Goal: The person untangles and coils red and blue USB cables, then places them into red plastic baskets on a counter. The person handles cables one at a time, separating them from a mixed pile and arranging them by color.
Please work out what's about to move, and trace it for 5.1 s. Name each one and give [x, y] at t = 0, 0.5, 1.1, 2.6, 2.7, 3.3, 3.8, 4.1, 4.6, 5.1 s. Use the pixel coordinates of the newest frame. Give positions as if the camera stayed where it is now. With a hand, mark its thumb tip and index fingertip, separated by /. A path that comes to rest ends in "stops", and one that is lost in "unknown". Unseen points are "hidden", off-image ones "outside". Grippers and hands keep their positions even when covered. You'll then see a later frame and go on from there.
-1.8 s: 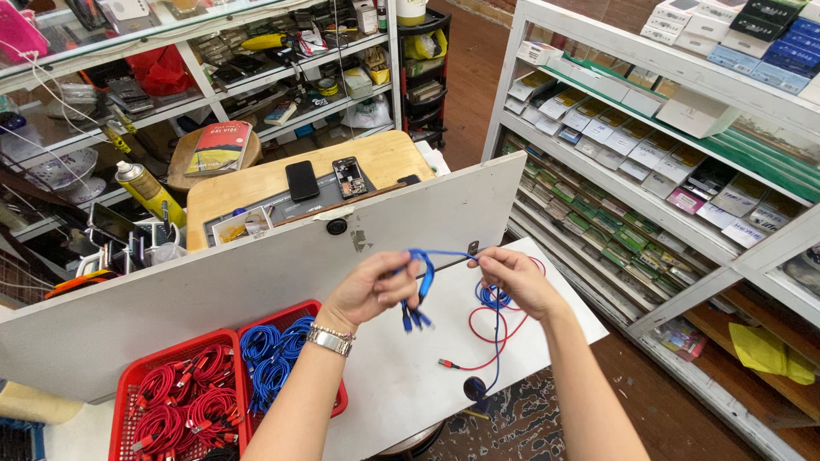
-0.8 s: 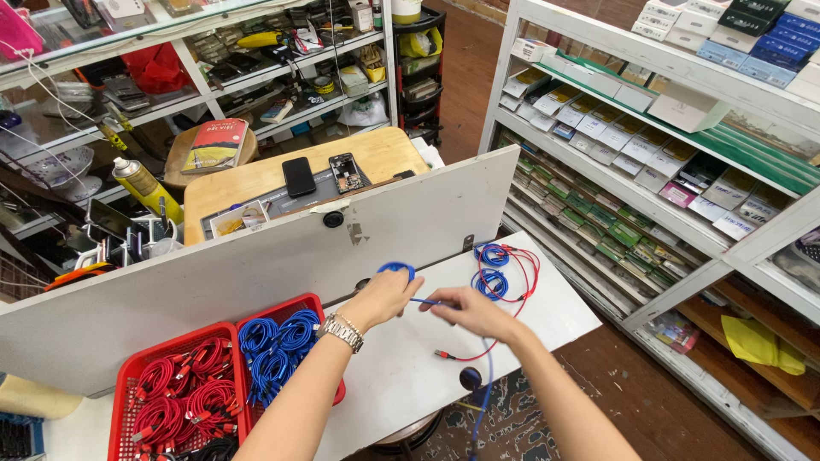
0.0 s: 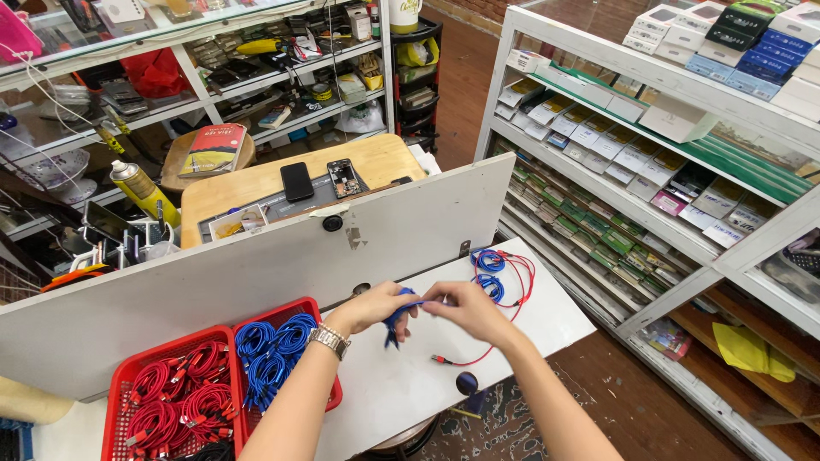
blue USB cable: [402, 307] [421, 297] [422, 294] [272, 335] [268, 336] [290, 323] hidden hidden hidden hidden
red USB cable: [515, 291] [515, 291] [515, 291] [515, 291] [515, 291] [515, 291] [515, 291] [508, 303] [517, 247] [496, 275]
left hand: [417, 297]/[411, 317] [420, 285]/[426, 293] [419, 284]/[425, 287] [268, 337]/[260, 335] [264, 336]/[252, 331] [281, 318]/[274, 303] [423, 298]/[423, 292] [457, 303]/[457, 300] [489, 258]/[486, 264] [461, 270]/[460, 279]
right hand: [422, 310]/[419, 306] [446, 278]/[440, 277] [448, 288]/[439, 287] [280, 336]/[290, 334] [279, 332]/[289, 333] [291, 323]/[298, 315] [479, 294]/[487, 290] [514, 317]/[527, 319] [525, 240]/[516, 244] [498, 287]/[487, 275]

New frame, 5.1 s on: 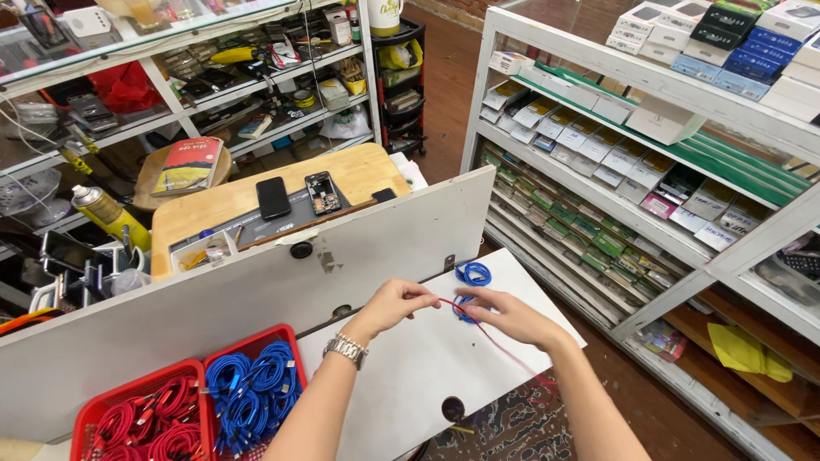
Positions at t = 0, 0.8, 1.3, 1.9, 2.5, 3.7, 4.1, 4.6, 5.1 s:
red USB cable: [464, 312] [393, 276] [381, 302] [367, 297] [370, 280] [342, 295] [322, 295] [357, 271] [396, 351]
left hand: [432, 299]/[432, 307] [351, 302]/[367, 317] [362, 304]/[368, 321] [385, 292]/[386, 304] [387, 280]/[393, 285] [367, 302]/[350, 311] [330, 291]/[325, 311] [355, 253]/[370, 260] [400, 328]/[397, 359]
right hand: [472, 314]/[462, 300] [457, 267]/[456, 271] [411, 294]/[406, 303] [403, 328]/[399, 338] [390, 355]/[380, 364] [469, 303]/[465, 315] [507, 317]/[500, 329] [405, 408]/[413, 424] [476, 274]/[471, 279]

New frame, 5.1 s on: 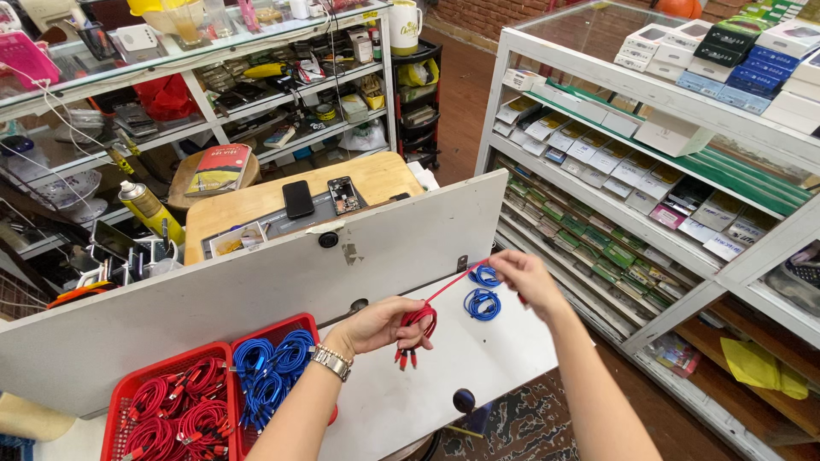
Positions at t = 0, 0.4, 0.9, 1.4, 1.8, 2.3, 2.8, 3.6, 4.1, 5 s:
red USB cable: [418, 321] [397, 264] [423, 325] [431, 314] [440, 300] [444, 301] [430, 294] [417, 312] [420, 306] [260, 353]
left hand: [422, 301]/[418, 328] [411, 260]/[418, 274] [439, 299]/[436, 315] [428, 301]/[424, 301] [434, 289]/[438, 289] [436, 301]/[431, 290] [415, 292]/[418, 294] [411, 313]/[414, 294] [414, 315]/[415, 289] [239, 358]/[240, 348]
right hand: [493, 262]/[488, 267] [398, 340]/[397, 341] [445, 299]/[443, 308] [454, 288]/[461, 287] [457, 298]/[459, 293] [449, 292]/[450, 283] [435, 286]/[439, 269] [422, 303]/[425, 289] [424, 296]/[420, 283] [274, 336]/[269, 331]

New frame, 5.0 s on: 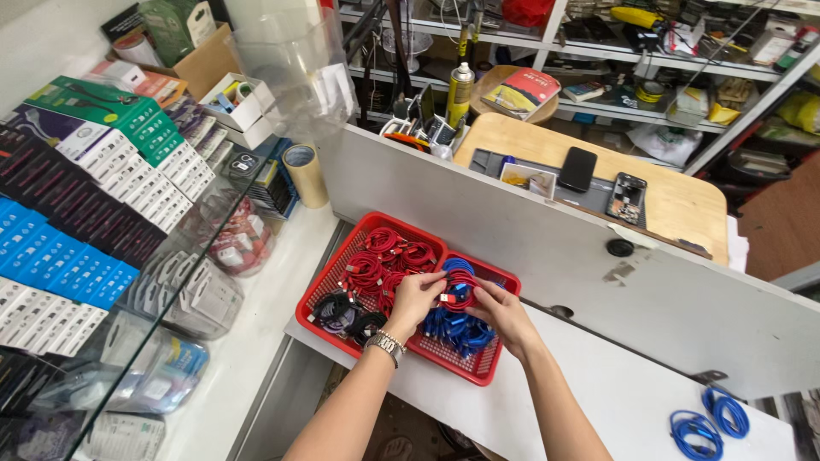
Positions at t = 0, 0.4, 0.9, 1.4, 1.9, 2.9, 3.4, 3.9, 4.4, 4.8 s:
red USB cable: [457, 291] [414, 257] hidden hidden hidden hidden hidden hidden hidden hidden
blue USB cable: [696, 435] [696, 435] [696, 435] [696, 435] [685, 448] [641, 411] [627, 382] [668, 447] [692, 450] [625, 388]
left hand: [443, 282]/[446, 273] [403, 248]/[400, 243] [446, 245]/[446, 238] [601, 355]/[601, 353] [628, 424]/[626, 425] [633, 394]/[635, 394] [603, 377]/[582, 360] [669, 434]/[651, 432] [697, 449]/[667, 440] [632, 406]/[620, 409]
right hand: [479, 290]/[474, 279] [430, 255]/[436, 240] [453, 249]/[456, 240] [607, 361]/[605, 352] [667, 460]/[676, 456] [662, 447]/[699, 436] [790, 459]/[755, 448] outside outside outside/[764, 447]

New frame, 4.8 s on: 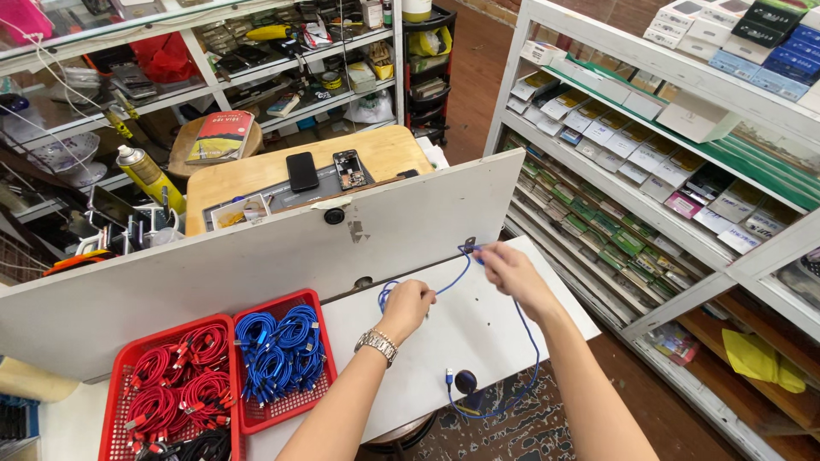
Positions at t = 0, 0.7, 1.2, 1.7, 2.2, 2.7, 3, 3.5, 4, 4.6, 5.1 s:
blue USB cable: [407, 291] [439, 291] [444, 266] [467, 306] [441, 275] [441, 253] [407, 263] [422, 234] [444, 288] [432, 286] [402, 249]
left hand: [429, 296]/[428, 304] [433, 269]/[446, 270] [378, 261]/[387, 246] [453, 320]/[453, 334] [427, 279]/[429, 294] [430, 229]/[444, 244] [413, 246]/[415, 259] [415, 217]/[431, 219] [448, 262]/[453, 296] [444, 260]/[441, 303] [428, 251]/[414, 253]
right hand: [489, 252]/[478, 258] [457, 286]/[463, 265] [469, 265]/[468, 271] [545, 248]/[547, 245] [484, 272]/[480, 286] [441, 299]/[435, 315] [444, 301]/[434, 309] [441, 302]/[411, 317] [481, 261]/[475, 266] [497, 256]/[484, 263] [433, 325]/[422, 328]

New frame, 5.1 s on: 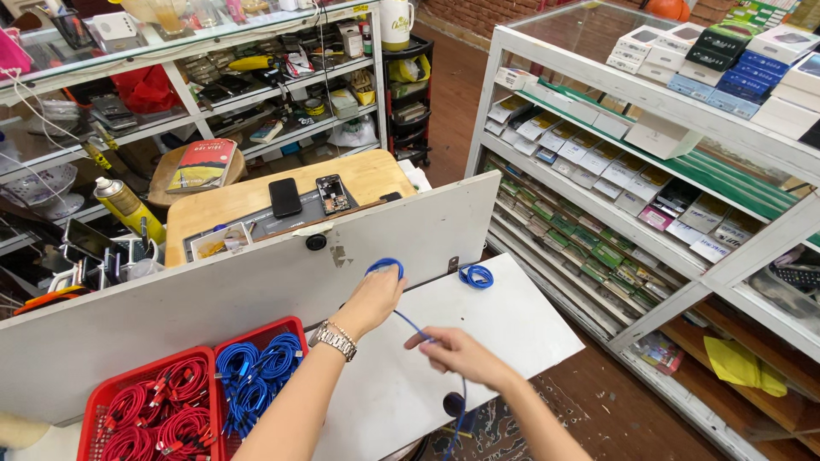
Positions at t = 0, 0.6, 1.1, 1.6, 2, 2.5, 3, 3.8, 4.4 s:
blue USB cable: [387, 271] [390, 272] [406, 317] [394, 300] [393, 325] [407, 321] [324, 339] [289, 349] hidden
left hand: [413, 273]/[399, 276] [389, 256]/[405, 264] [398, 292]/[408, 316] [394, 282]/[406, 292] [398, 286]/[408, 327] [394, 313]/[403, 305] [318, 331]/[313, 327] [290, 345]/[284, 331] [421, 323]/[420, 320]
right hand: [420, 347]/[409, 350] [398, 346]/[386, 348] [452, 302]/[444, 303] [411, 321]/[397, 319] [403, 330]/[404, 302] [406, 314]/[411, 314] [326, 333]/[333, 329] [302, 351]/[305, 337] [466, 306]/[473, 292]

